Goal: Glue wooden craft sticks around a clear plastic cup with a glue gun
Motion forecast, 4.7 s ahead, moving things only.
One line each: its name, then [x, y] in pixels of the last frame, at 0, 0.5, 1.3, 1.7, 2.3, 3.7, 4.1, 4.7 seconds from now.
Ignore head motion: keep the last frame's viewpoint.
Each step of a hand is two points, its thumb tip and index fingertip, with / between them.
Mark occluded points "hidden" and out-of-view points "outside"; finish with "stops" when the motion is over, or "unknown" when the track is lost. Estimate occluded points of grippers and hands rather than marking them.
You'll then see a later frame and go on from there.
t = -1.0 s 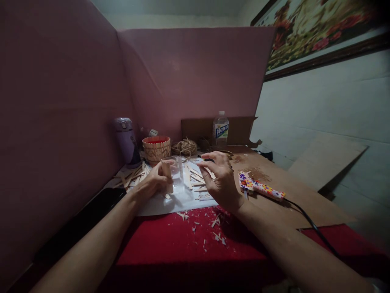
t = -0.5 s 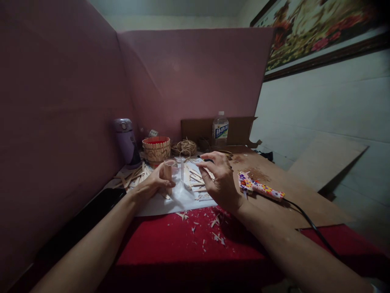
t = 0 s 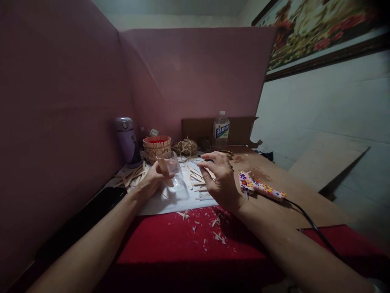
clear plastic cup with craft sticks glued on: [169, 170] [173, 172] [175, 173] [174, 174] [157, 158] [183, 175] stops
left hand: [176, 176]/[172, 164] [173, 174]/[172, 161] [170, 179]/[168, 157] [176, 181]/[174, 158] [164, 164]/[155, 155] [189, 181]/[182, 167] [180, 169]/[178, 163] [192, 182]/[180, 169]
right hand: [203, 167]/[197, 167] [203, 167]/[196, 166] [202, 167]/[197, 167] [203, 168]/[196, 167] [183, 199]/[180, 198] [201, 178]/[199, 186] [205, 174]/[202, 181] [204, 174]/[201, 181]

